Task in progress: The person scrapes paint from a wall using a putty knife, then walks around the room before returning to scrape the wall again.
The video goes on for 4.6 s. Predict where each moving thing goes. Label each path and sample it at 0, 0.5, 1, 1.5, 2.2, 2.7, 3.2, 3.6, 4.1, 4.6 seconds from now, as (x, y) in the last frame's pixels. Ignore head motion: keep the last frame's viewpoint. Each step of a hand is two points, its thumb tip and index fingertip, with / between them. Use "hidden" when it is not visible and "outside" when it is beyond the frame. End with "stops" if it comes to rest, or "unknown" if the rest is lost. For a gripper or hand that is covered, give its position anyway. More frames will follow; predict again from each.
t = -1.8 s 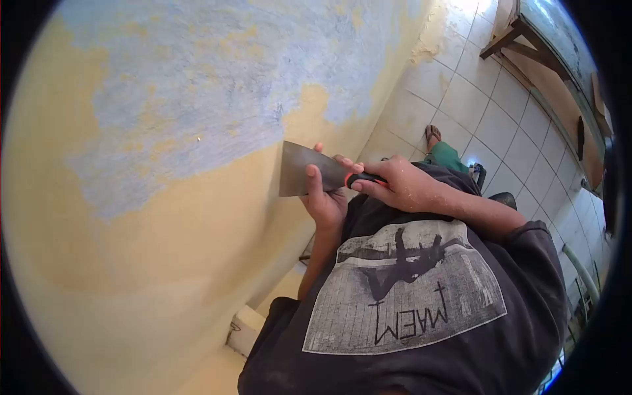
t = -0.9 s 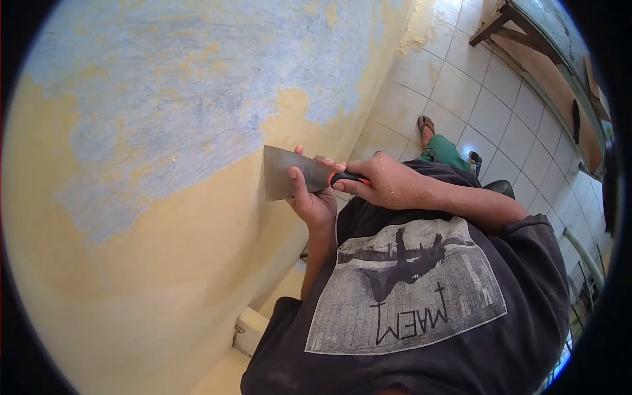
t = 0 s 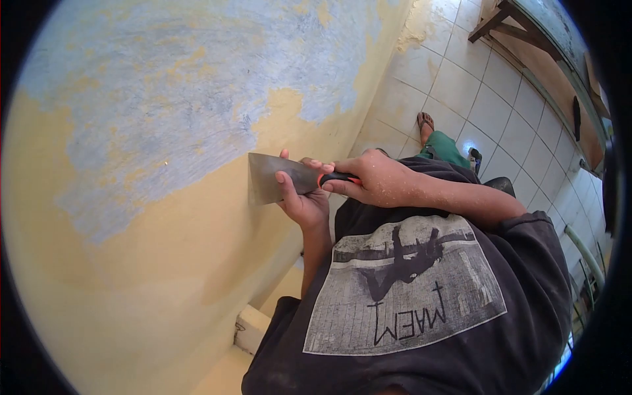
putty knife with black and orange handle: (301, 179) (305, 174) (304, 176) (299, 181) (303, 182) (302, 175) (288, 184) (296, 178) stops
left hand: (276, 176)/(281, 150) (275, 174)/(282, 147) (278, 176)/(284, 149) (272, 180)/(279, 152) (276, 182)/(282, 153) (270, 174)/(278, 145) (259, 184)/(264, 153) (267, 175)/(273, 147) (261, 182)/(269, 152) (265, 180)/(272, 150)
right hand: (334, 189)/(335, 177) (333, 189)/(333, 177) (333, 188)/(335, 178) (331, 193)/(333, 180) (334, 197)/(338, 184) (330, 190)/(334, 178) (325, 196)/(330, 182) (329, 192)/(330, 178) (327, 197)/(331, 184) (325, 198)/(330, 186)

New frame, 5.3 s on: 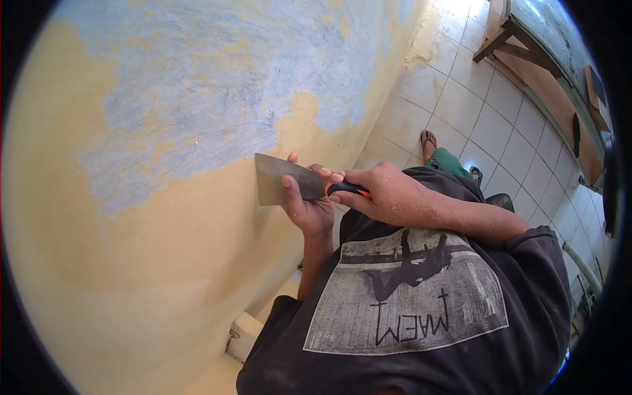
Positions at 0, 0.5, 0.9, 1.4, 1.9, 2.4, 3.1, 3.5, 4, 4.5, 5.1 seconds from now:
putty knife with black and orange handle: (308, 184) (299, 186) (300, 186) (293, 190) (296, 189) (296, 178) (298, 186) (291, 184) (289, 183) (287, 184) (295, 184)
left hand: (274, 183)/(282, 152) (269, 182)/(276, 152) (269, 183)/(274, 152) (261, 190)/(268, 159) (260, 189)/(267, 155) (263, 176)/(270, 145) (259, 184)/(266, 152) (257, 180)/(266, 148) (255, 184)/(262, 150) (250, 184)/(258, 150) (255, 179)/(263, 146)
right hand: (340, 199)/(345, 190) (334, 201)/(335, 189) (335, 200)/(337, 188) (329, 207)/(329, 195) (330, 206)/(333, 194) (331, 194)/(334, 184) (333, 204)/(338, 193) (327, 200)/(333, 189) stops

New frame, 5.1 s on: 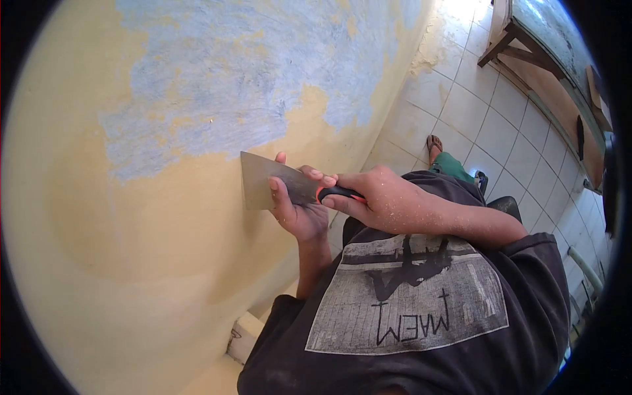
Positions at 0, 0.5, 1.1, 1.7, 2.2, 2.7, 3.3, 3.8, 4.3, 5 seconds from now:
putty knife with black and orange handle: (299, 188) (288, 184) (291, 182) (278, 189) (303, 177) (303, 183) (297, 181) (281, 184) (277, 195) (311, 164)
left hand: (261, 183)/(269, 151) (255, 184)/(267, 150) (258, 179)/(269, 148) (246, 185)/(256, 153) (269, 170)/(280, 137) (263, 178)/(273, 145) (255, 176)/(266, 143) (244, 181)/(256, 145) (239, 192)/(249, 154) (272, 152)/(287, 124)
right hand: (330, 205)/(333, 196) (327, 200)/(326, 190) (326, 200)/(327, 194) (316, 209)/(322, 197) (343, 196)/(341, 188) (341, 204)/(342, 194) (335, 204)/(337, 193) (322, 203)/(321, 192) (321, 208)/(321, 192) (352, 180)/(349, 179)

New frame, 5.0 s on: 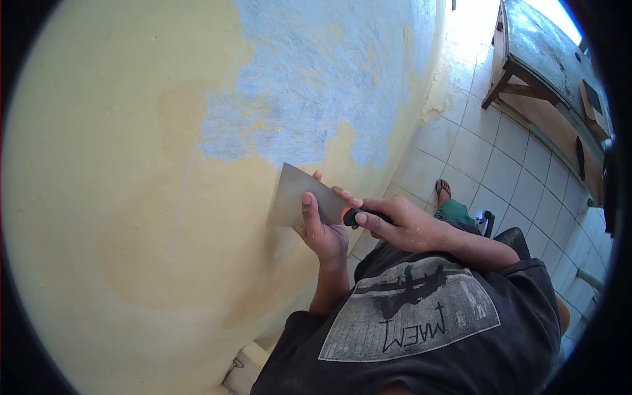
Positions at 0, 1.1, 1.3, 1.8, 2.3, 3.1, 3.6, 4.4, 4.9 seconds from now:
putty knife with black and orange handle: (330, 205) (326, 214) (318, 215) (328, 219) (316, 212) (325, 206) (329, 198) (363, 209) (365, 229)
left hand: (300, 194)/(311, 173) (298, 207)/(308, 184) (290, 208)/(301, 183) (296, 210)/(307, 185) (286, 207)/(299, 181) (295, 195)/(307, 172) (299, 188)/(308, 166) (344, 198)/(352, 178) (340, 223)/(353, 199)
right hand: (360, 218)/(358, 218) (356, 227)/(354, 222) (350, 227)/(350, 224) (355, 231)/(353, 226) (349, 229)/(350, 226) (353, 219)/(352, 214) (354, 211)/(354, 210) (393, 223)/(382, 229) (397, 244)/(398, 256)

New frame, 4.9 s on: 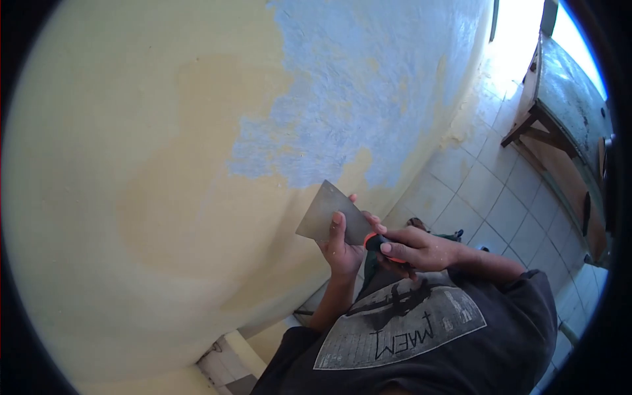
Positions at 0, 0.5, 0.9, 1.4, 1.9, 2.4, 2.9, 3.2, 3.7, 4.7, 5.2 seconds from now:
putty knife with black and orange handle: (355, 227) (336, 225) (332, 225) (329, 222) (334, 225) (324, 234) (328, 226) (314, 227) (319, 224) (324, 220) (306, 223)
left hand: (333, 216)/(348, 196) (305, 214)/(319, 193) (302, 213)/(319, 192) (297, 208)/(312, 187) (305, 215)/(319, 193) (291, 226)/(305, 203) (297, 218)/(310, 197) (282, 220)/(297, 197) (282, 218)/(297, 197) (291, 212)/(306, 187) (271, 217)/(286, 192)
right hand: (385, 246)/(382, 260) (367, 240)/(358, 243) (366, 241)/(361, 248) (360, 238)/(357, 246) (367, 241)/(363, 247) (358, 250)/(354, 250) (360, 240)/(354, 241) (350, 242)/(345, 245) (350, 238)/(344, 238) (360, 237)/(354, 237) (344, 241)/(344, 239)

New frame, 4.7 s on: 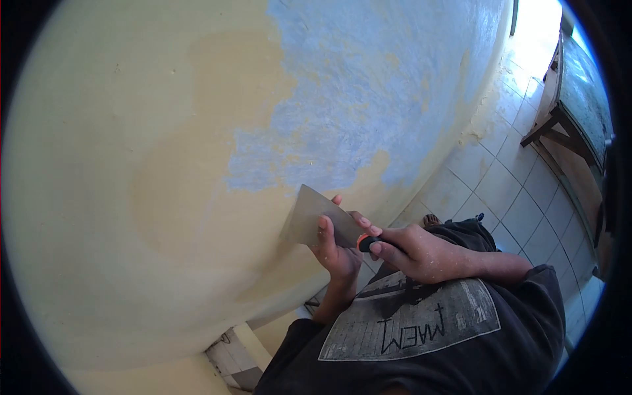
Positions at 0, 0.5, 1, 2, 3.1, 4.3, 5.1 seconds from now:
putty knife with black and orange handle: (346, 230) (328, 232) (328, 231) (341, 234) (339, 233) (332, 227) (348, 244)
left hand: (314, 220)/(330, 195) (294, 224)/(310, 199) (296, 226)/(310, 199) (316, 227)/(320, 205) (314, 226)/(301, 208) (301, 221)/(310, 196) (312, 252)/(324, 233)
right hand: (378, 250)/(373, 248) (364, 252)/(364, 248) (364, 253)/(368, 247) (373, 251)/(374, 249) (367, 255)/(374, 249) (362, 251)/(365, 240) (382, 259)/(380, 267)

